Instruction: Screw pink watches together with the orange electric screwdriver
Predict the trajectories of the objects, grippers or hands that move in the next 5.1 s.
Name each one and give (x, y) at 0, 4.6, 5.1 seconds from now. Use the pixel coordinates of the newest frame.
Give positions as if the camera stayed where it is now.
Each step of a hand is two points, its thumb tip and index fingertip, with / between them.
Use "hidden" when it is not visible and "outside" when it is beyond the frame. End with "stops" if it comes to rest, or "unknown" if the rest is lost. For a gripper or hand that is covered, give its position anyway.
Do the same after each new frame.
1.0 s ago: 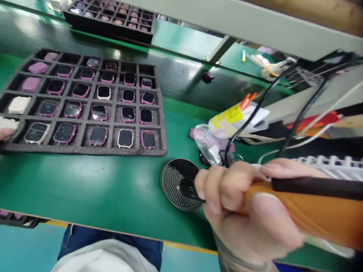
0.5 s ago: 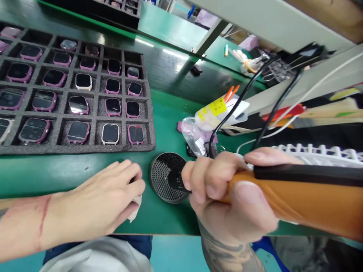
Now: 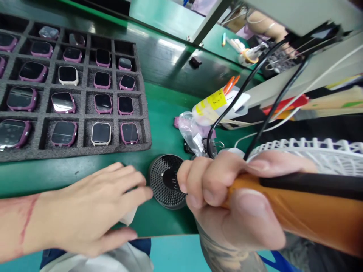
left hand: (136, 217)/(147, 198) (141, 207)/(124, 222) (144, 210)/(128, 218)

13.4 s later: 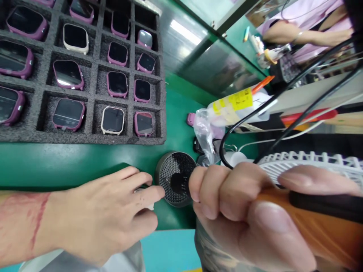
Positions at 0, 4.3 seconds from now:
orange electric screwdriver: (295, 215) (311, 218)
left hand: (134, 217)/(134, 221) (142, 212)/(133, 216)
right hand: (255, 203)/(284, 188) outside/(268, 251)

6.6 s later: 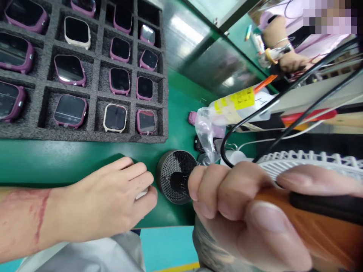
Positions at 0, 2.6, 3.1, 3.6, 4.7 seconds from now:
cream white watch: (142, 193) outside hidden hidden hidden
pink watch: hidden hidden (2, 111) (161, 212) hidden
left hand: (145, 199)/(147, 193) outside unknown

